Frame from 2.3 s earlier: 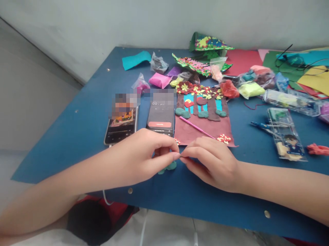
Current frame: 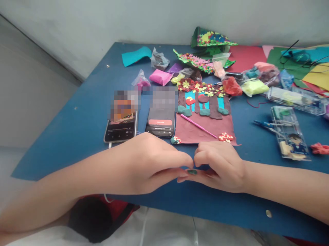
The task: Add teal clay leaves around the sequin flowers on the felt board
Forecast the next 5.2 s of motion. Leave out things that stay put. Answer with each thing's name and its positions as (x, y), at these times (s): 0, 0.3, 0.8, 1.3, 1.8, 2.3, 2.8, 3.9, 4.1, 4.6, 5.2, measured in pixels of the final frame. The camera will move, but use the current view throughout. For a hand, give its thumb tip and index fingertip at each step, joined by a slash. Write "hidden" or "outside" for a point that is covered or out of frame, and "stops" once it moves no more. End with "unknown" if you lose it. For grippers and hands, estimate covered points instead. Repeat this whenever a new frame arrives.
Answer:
small teal clay piece: (192, 172) (191, 168) (190, 163) hidden hidden hidden (189, 167) (188, 157) (187, 156) (185, 150) (183, 142)
left hand: (181, 168)/(184, 175) (183, 165)/(183, 173) (183, 159)/(181, 166) (185, 143)/(173, 159) (184, 143)/(167, 160) (185, 146)/(169, 162) (186, 151)/(170, 168) (186, 160)/(188, 161) (184, 157)/(186, 163) (183, 151)/(187, 156) (167, 141)/(167, 144)
right hand: (185, 174)/(197, 171) (181, 177)/(195, 168) (191, 163)/(188, 162) (189, 165)/(185, 161) (190, 171)/(193, 171) (189, 163)/(194, 172) (189, 163)/(202, 179) (191, 156)/(201, 165) (190, 157)/(195, 157) (192, 151)/(184, 148) (190, 144)/(187, 143)

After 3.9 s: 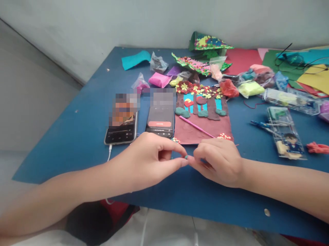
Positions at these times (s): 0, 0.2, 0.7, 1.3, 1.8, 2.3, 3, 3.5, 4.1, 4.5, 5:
large teal clay lump: (167, 166) (167, 166) (167, 166) (167, 166) (167, 166) hidden hidden hidden (173, 164) (178, 164) (181, 166)
small teal clay piece: (186, 157) (185, 156) (183, 151) (182, 143) (179, 144) stops
left hand: (185, 160)/(187, 161) (183, 157)/(185, 163) (181, 152)/(186, 156) (166, 142)/(166, 145) (168, 161)/(174, 153) (170, 160)/(178, 148) (167, 159)/(176, 148) (168, 160)/(177, 149) (171, 166)/(159, 172) (177, 166)/(164, 170) (175, 162)/(164, 171)
right hand: (189, 157)/(199, 165) (188, 157)/(193, 158) (190, 151)/(183, 148) (188, 145)/(185, 144) (185, 144)/(185, 146) (185, 144)/(184, 144) (186, 144)/(184, 145) (187, 144)/(184, 145) (183, 160)/(181, 157) (182, 164)/(180, 162) (191, 161)/(193, 170)

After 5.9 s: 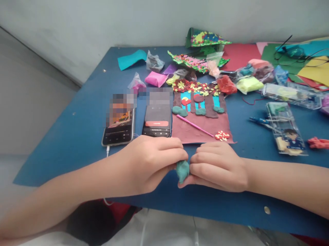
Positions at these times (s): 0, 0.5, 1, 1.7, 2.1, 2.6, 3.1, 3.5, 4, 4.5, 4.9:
large teal clay lump: (182, 170) (185, 159) (182, 163) (189, 169) (195, 131) (179, 151) (193, 119) (185, 179) (193, 172) (191, 156) (184, 174)
left hand: (176, 158)/(183, 165) (179, 158)/(169, 172) (189, 185)/(167, 187) (186, 168)/(174, 181) (179, 140)/(166, 163) (185, 156)/(186, 161) (178, 137)/(174, 148) (179, 169)/(202, 160) (189, 166)/(181, 183) (187, 152)/(190, 159) (201, 204)/(200, 195)
right hand: (182, 183)/(193, 174) (199, 166)/(192, 168) (189, 177)/(192, 170) (196, 176)/(197, 182) (218, 122)/(205, 131) (185, 163)/(178, 149) (216, 101)/(211, 102) (191, 181)/(177, 151) (207, 166)/(204, 169) (213, 167)/(188, 143) (190, 183)/(189, 166)

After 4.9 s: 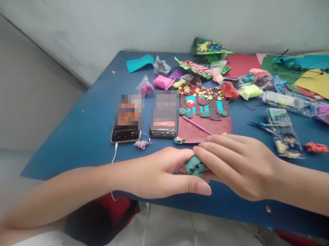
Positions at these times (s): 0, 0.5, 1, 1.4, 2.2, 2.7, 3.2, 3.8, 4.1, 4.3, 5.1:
large teal clay lump: (195, 166) (208, 157) (203, 168) (199, 178) (194, 175) (178, 193) stops
left hand: (213, 192)/(210, 186) (207, 154)/(182, 173) (215, 208)/(197, 195) (221, 193)/(180, 199) (197, 156)/(179, 167) (207, 188)/(176, 189) (213, 181)/(190, 183) (197, 163)/(183, 182) (186, 179)/(175, 191) (187, 178)/(190, 179) (202, 186)/(184, 175)
right hand: (202, 173)/(198, 161) (239, 156)/(234, 166) (197, 195)/(176, 159) (184, 205)/(215, 186) (195, 190)/(215, 181) (194, 193)/(201, 190) (203, 179)/(196, 171) (220, 168)/(211, 172) (212, 167)/(208, 167) (208, 165)/(198, 165) (208, 167)/(207, 175)

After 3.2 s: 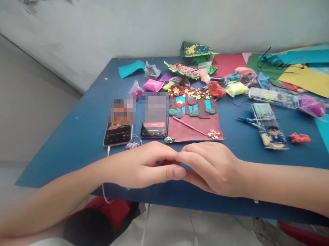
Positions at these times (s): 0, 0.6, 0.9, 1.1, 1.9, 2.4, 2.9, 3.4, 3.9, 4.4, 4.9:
left hand: (190, 174)/(175, 179) (175, 158)/(162, 177) (169, 175)/(158, 187) (173, 175)/(177, 176) (185, 181)/(172, 173) (185, 180)/(165, 175) (188, 179)/(165, 174) (182, 162)/(162, 167) (182, 155)/(160, 170) (179, 158)/(161, 173) (179, 162)/(167, 168)
right hand: (180, 173)/(179, 167) (195, 161)/(186, 165) (188, 160)/(187, 162) (188, 160)/(178, 160) (186, 162)/(190, 171) (183, 157)/(175, 159) (179, 163)/(187, 165) (184, 150)/(179, 151) (183, 158)/(181, 162) (180, 156)/(192, 169) (180, 161)/(195, 170)

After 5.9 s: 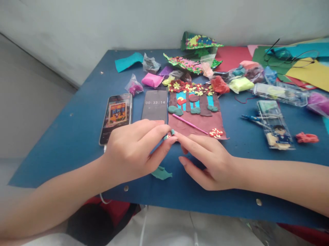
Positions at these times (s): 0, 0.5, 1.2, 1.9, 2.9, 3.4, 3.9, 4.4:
small teal clay piece: (173, 132) (172, 132) (189, 144) (173, 141) (188, 161) (180, 146) (174, 132) (172, 136)
left hand: (170, 136)/(170, 133) (165, 132)/(168, 133) (172, 136)/(171, 145) (171, 133)/(164, 147) (173, 142)/(166, 155) (176, 140)/(169, 156) (173, 134)/(168, 142) (173, 134)/(170, 143)
right hand: (185, 159)/(173, 137) (195, 150)/(181, 128) (192, 143)/(197, 157) (188, 148)/(180, 148) (180, 164)/(202, 174) (174, 170)/(178, 141) (181, 154)/(175, 135) (190, 151)/(177, 134)

